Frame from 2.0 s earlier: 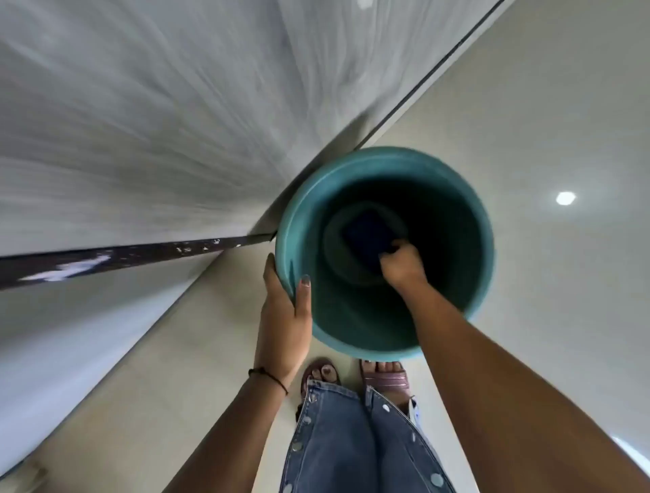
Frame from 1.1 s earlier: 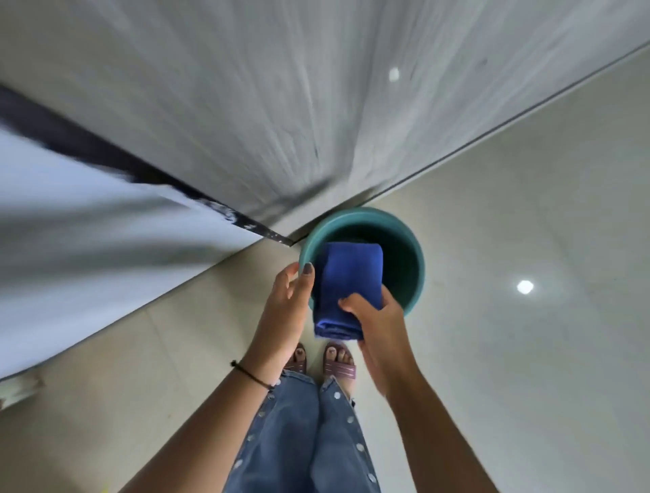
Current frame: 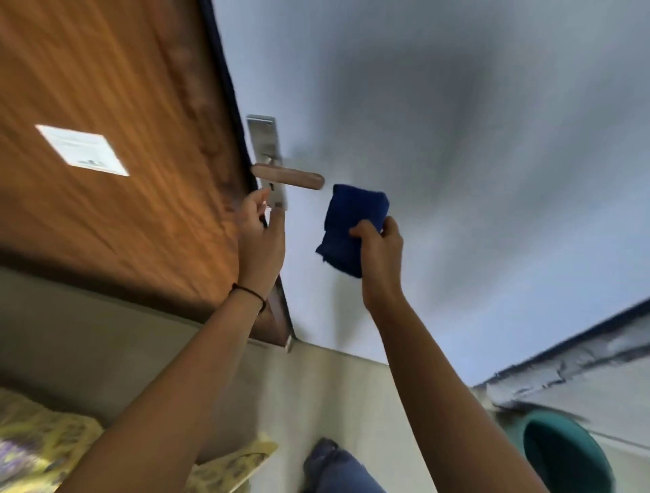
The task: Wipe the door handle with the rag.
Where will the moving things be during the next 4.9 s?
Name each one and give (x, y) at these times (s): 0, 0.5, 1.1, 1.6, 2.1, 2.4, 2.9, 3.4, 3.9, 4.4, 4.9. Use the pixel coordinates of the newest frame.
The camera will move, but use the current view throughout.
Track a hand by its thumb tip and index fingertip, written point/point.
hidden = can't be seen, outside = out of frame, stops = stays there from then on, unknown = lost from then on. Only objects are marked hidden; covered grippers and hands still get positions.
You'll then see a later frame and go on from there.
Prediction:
blue rag: (351, 227) (278, 167) (273, 177) (299, 184) (254, 171) (301, 183) (283, 178) (260, 170) (309, 184) (315, 190) (316, 191)
left hand: (280, 201)/(274, 186) (225, 141)/(183, 106) (223, 150)/(192, 119) (226, 156)/(185, 115) (223, 156)/(188, 107) (222, 152)/(192, 105) (223, 151)/(190, 106) (225, 160)/(198, 119) (228, 160)/(209, 119) stops
right hand: (354, 232)/(360, 226) (255, 163)/(269, 166) (267, 171)/(283, 165) (296, 177)/(313, 171) (245, 180)/(256, 159) (302, 202)/(310, 170) (276, 185)/(291, 165) (236, 173)/(251, 157) (297, 182)/(328, 186) (312, 192)/(321, 187) (313, 193)/(320, 186)

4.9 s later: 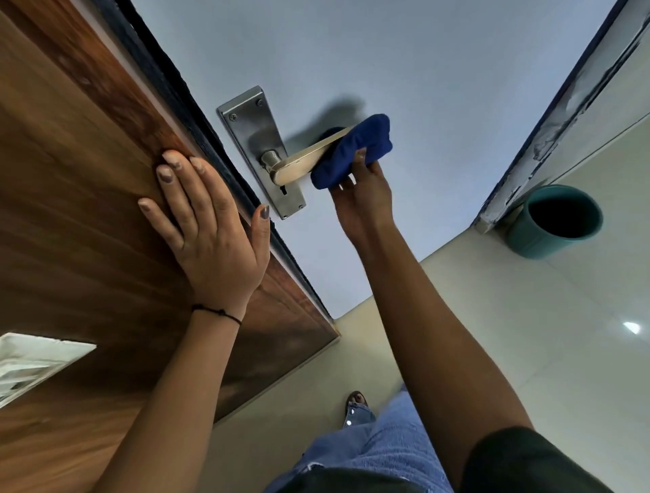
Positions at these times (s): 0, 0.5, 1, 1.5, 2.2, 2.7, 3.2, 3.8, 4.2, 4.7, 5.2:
blue rag: (352, 150) (354, 147) (354, 141) (283, 162) (326, 153) (277, 173) (354, 144) (312, 177) (343, 197) (316, 172) (337, 170)
left hand: (255, 195)/(187, 155) (245, 193)/(185, 154) (230, 200)/(183, 156) (234, 200)/(193, 156) (250, 204)/(213, 161) (244, 207)/(203, 169) (246, 205)/(204, 165) (242, 212)/(206, 168) (239, 213)/(202, 168) (239, 214)/(204, 169) (236, 212)/(196, 162)
right hand: (355, 154)/(349, 142) (358, 150)/(350, 141) (356, 147)/(353, 138) (297, 177)/(284, 139) (331, 174)/(331, 130) (275, 180)/(291, 150) (368, 137)/(347, 133) (327, 174)/(310, 169) (353, 190)/(375, 172) (319, 185)/(321, 161) (339, 180)/(342, 158)

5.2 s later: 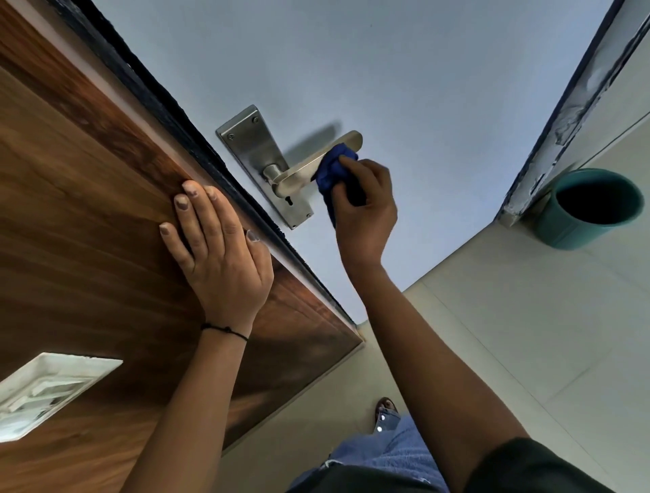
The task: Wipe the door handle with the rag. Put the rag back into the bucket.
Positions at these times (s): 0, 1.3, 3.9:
blue rag: (337, 177) (354, 160) (556, 222)
left hand: (240, 227)/(195, 183) (240, 230)/(194, 184) (554, 221)/(549, 221)
right hand: (340, 187)/(341, 164) (360, 173)/(364, 137) (570, 227)/(566, 230)

